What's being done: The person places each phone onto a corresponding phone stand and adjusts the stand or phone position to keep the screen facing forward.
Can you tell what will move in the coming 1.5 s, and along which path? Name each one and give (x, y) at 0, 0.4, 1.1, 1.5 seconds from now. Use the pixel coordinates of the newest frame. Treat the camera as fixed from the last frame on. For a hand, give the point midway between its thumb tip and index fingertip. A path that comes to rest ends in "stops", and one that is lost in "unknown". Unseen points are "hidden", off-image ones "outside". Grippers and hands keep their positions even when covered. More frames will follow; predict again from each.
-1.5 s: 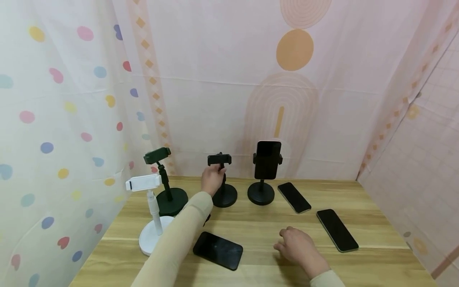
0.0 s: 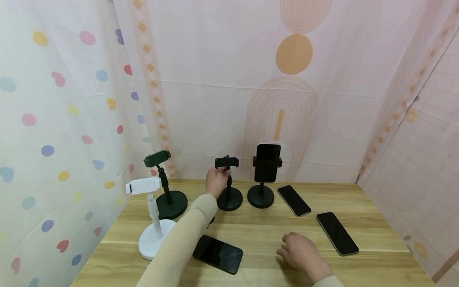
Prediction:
left hand: (220, 170) (220, 169) (216, 160) (220, 164)

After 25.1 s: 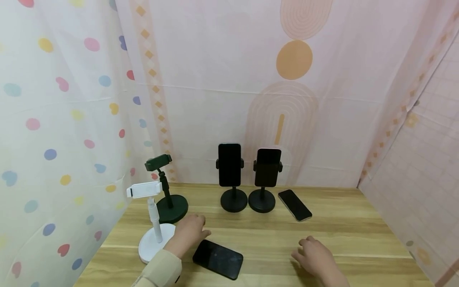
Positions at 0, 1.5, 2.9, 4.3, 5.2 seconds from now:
white phone stand: (154, 218) (154, 219) (165, 209) (218, 200) (250, 204)
left hand: (197, 228) (148, 226) (159, 214) (210, 205) (241, 208)
right hand: (284, 248) (287, 254) (285, 256) stops

